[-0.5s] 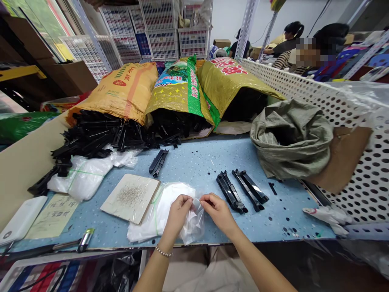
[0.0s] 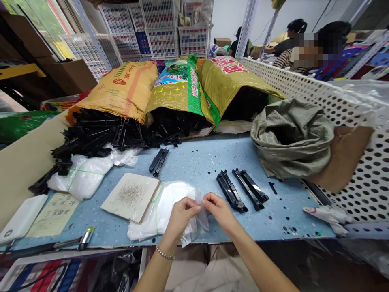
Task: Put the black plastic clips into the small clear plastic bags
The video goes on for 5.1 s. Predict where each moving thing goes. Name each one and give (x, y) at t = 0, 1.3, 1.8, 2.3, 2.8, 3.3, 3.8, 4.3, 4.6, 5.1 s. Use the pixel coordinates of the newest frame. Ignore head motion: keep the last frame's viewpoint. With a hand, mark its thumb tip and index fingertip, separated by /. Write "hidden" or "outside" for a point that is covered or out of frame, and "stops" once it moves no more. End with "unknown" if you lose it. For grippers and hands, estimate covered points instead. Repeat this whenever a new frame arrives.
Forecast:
small clear plastic bag: (196, 219) (226, 196) (208, 216) hidden hidden hidden hidden hidden hidden hidden
black plastic clip: (231, 191) (251, 225) (208, 222) hidden hidden hidden hidden hidden hidden hidden
black plastic clip: (250, 188) (250, 188) (250, 188) (249, 188) (222, 197) (211, 200) (203, 226) (204, 220) (200, 222) (198, 226)
left hand: (201, 207)/(194, 210) (217, 207)/(215, 190) (221, 264)/(230, 240) outside/(135, 290) (180, 220)/(175, 205) (178, 213)/(175, 219) (174, 214)/(175, 218) (166, 216)/(167, 209) (177, 217)/(174, 211) (162, 220)/(171, 218)
right hand: (202, 201)/(204, 206) (257, 240)/(242, 244) (218, 241)/(214, 243) (258, 196)/(258, 192) (228, 208)/(225, 204) (215, 209)/(211, 207) (214, 236)/(209, 237) (211, 235)/(198, 235) (211, 235)/(196, 239) (208, 239)/(195, 242)

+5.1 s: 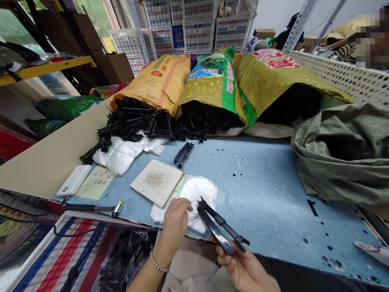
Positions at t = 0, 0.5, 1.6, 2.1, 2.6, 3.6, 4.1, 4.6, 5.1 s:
black plastic clip: (221, 225) (213, 216) (210, 224) hidden hidden hidden hidden hidden hidden
small clear plastic bag: (198, 202) (198, 203) (212, 210) hidden hidden hidden hidden hidden hidden
black plastic clip: (184, 153) (184, 153) (184, 153) (184, 153) (190, 152) (214, 193) (217, 208) (226, 213) (226, 215)
left hand: (184, 210)/(193, 210) (191, 230)/(203, 209) (212, 275)/(220, 244) unknown
right hand: (231, 242)/(215, 240) (223, 229)/(208, 228) (210, 238)/(207, 234) (187, 204)/(181, 201) (189, 157)/(190, 151) (222, 214)/(220, 212) (231, 188)/(231, 186) (239, 191)/(236, 191) (237, 188)/(235, 200)

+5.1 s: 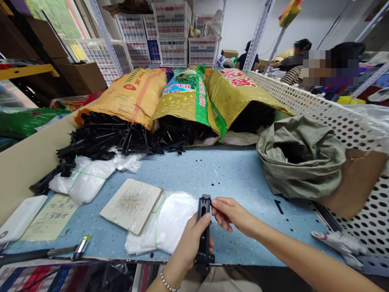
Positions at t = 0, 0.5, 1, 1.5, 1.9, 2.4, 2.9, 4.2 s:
black plastic clip: (204, 233) (204, 236) (204, 239) (201, 242) (202, 243) (204, 241) (202, 239) (199, 238)
left hand: (209, 213)/(211, 221) (210, 217)/(211, 222) (211, 222)/(197, 205) (208, 223)/(196, 203) (209, 225)/(197, 206) (211, 224)/(197, 205) (208, 221)/(196, 203) (206, 218)/(194, 202)
right hand: (213, 202)/(212, 214) (214, 206)/(213, 213) (213, 212)/(213, 212) (215, 213)/(216, 215) (216, 214)/(213, 213) (214, 207)/(215, 222) (212, 208)/(213, 217) (212, 213)/(213, 211)

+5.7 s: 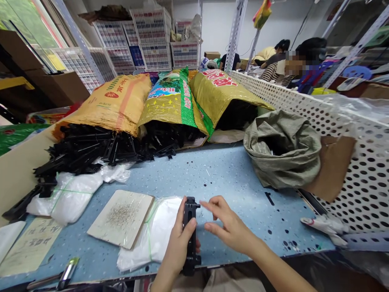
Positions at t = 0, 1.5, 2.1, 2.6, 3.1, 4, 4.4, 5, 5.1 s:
black plastic clip: (190, 236) (193, 240) (281, 145) hidden hidden hidden hidden hidden hidden
black plastic clip: hidden hidden hidden hidden (182, 161) (188, 223) (187, 213) (217, 215) (217, 215)
left hand: (196, 216)/(182, 203) (195, 223)/(188, 209) (199, 218)/(189, 200) (196, 227)/(197, 215) unknown
right hand: (208, 226)/(203, 222) (209, 225)/(205, 217) (279, 151)/(269, 151) (184, 162)/(181, 158) (180, 162)/(181, 163) (201, 208)/(201, 220) (195, 193)/(198, 205) (183, 165)/(180, 168) (183, 172)/(180, 173)

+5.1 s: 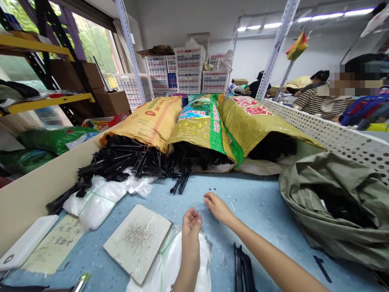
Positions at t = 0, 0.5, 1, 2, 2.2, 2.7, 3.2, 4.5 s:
black plastic clip: (181, 182) (186, 202) (221, 273) outside stops
black plastic clip: hidden hidden hidden (191, 175) (196, 220) (214, 272) (214, 273) outside
black plastic clip: hidden hidden hidden hidden (203, 186) (203, 186) (203, 186) (207, 262)
left hand: (199, 217)/(193, 209) (175, 223)/(176, 216) (227, 258)/(208, 225) (205, 239)/(198, 225) (194, 219)/(185, 210) (218, 253)/(202, 228) (216, 251)/(212, 237) (211, 245)/(203, 227)
right hand: (205, 199)/(201, 199) (191, 210)/(188, 210) (226, 231)/(222, 232) (195, 185)/(195, 181) (209, 222)/(206, 218) (222, 235)/(219, 238) (218, 226)/(220, 238) outside

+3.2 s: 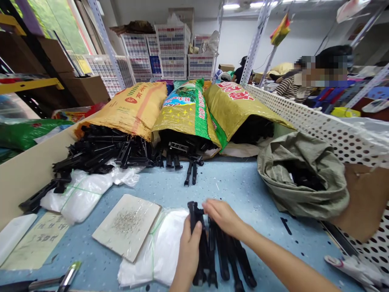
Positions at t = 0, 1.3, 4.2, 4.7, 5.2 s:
black plastic clip: (199, 242) (222, 259) stops
black plastic clip: (191, 172) (193, 235) (204, 271) stops
left hand: (201, 224)/(198, 214) (195, 219)/(188, 206) (177, 247)/(178, 236) (180, 252)/(183, 258) (178, 252)/(177, 260)
right hand: (202, 204)/(205, 214) (208, 257)/(212, 261) unknown

